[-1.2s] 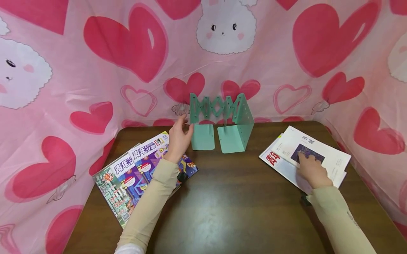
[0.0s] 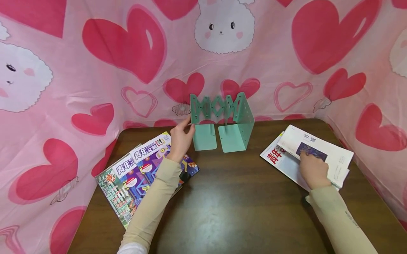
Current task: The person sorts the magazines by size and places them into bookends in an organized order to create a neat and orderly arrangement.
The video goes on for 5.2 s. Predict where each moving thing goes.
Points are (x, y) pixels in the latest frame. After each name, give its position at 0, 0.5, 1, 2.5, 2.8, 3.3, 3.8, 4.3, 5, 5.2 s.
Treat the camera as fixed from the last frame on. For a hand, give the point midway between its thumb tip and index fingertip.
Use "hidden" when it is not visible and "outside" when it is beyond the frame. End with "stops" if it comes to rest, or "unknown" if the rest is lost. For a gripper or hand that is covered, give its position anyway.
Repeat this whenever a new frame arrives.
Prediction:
white book with dark square picture: (315, 153) (316, 152) (305, 141) (279, 139) (271, 141) (256, 133) (249, 124) (242, 116) (235, 116) (235, 117)
right hand: (307, 159) (308, 159) (314, 153) (292, 159) (285, 161) (267, 150) (257, 139) (248, 128) (239, 127) (238, 128)

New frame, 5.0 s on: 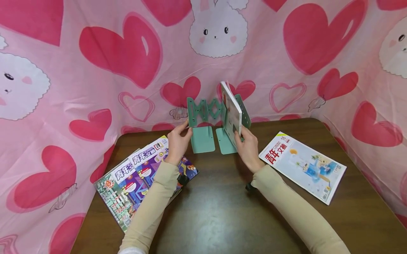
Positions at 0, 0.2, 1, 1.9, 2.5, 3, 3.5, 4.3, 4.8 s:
white book with dark square picture: (231, 118) (231, 118) (227, 119) (226, 120) (222, 118) stops
right hand: (236, 128) (235, 130) (231, 131) (237, 138) (257, 152) (280, 167) (292, 177) (292, 177) (295, 174)

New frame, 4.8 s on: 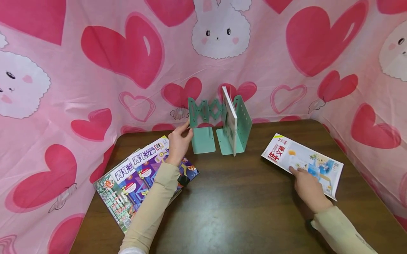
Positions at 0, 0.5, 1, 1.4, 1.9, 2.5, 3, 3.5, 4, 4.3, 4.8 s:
light blue magazine with red title: (303, 163) (299, 155) (293, 141) (288, 139) (285, 145) (269, 152) (251, 154) (235, 146) (227, 134) (223, 126) (217, 116)
right hand: (295, 175) (299, 168) (306, 162) (301, 161) (296, 167) (285, 177) (268, 180) (249, 167) (237, 153) (232, 145) (225, 134)

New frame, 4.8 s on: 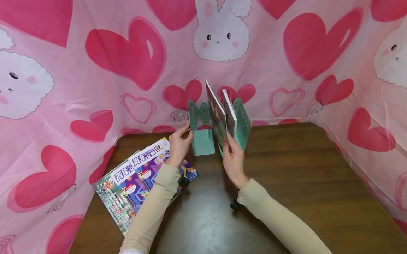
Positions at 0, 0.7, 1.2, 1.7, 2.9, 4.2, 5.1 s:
light blue magazine with red title: (218, 118) (215, 118) (215, 119) (213, 119) (210, 122) stops
left hand: (190, 126) (190, 126) (190, 126) (190, 126) (190, 126) (190, 131) (202, 162)
right hand: (225, 136) (222, 136) (221, 134) (219, 138) (215, 138) (223, 151) (245, 162)

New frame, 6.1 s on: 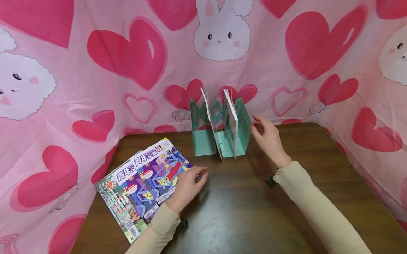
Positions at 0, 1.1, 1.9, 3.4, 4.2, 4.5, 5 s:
purple illustrated magazine: (165, 170) (165, 170) (167, 170) (165, 168) (165, 157) (168, 155) (177, 153)
left hand: (208, 173) (169, 171) (143, 178) (146, 167) (153, 164) (157, 167) (169, 169)

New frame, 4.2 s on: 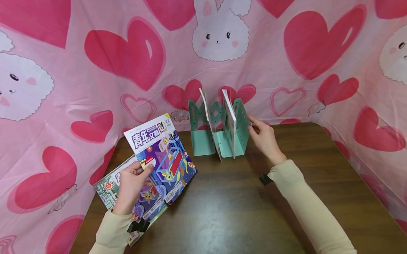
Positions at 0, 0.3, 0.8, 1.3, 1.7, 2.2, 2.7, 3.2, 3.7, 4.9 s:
purple illustrated magazine: (163, 158) (166, 156) (175, 155) (189, 155) (189, 155) (197, 141) (203, 130) (209, 126) (215, 117) (217, 118)
left hand: (151, 164) (155, 167) (167, 170) (179, 172) (179, 169) (193, 151) (201, 140) (207, 135) (213, 131) (219, 132)
right hand: (249, 120) (249, 120) (249, 120) (249, 120) (243, 126) stops

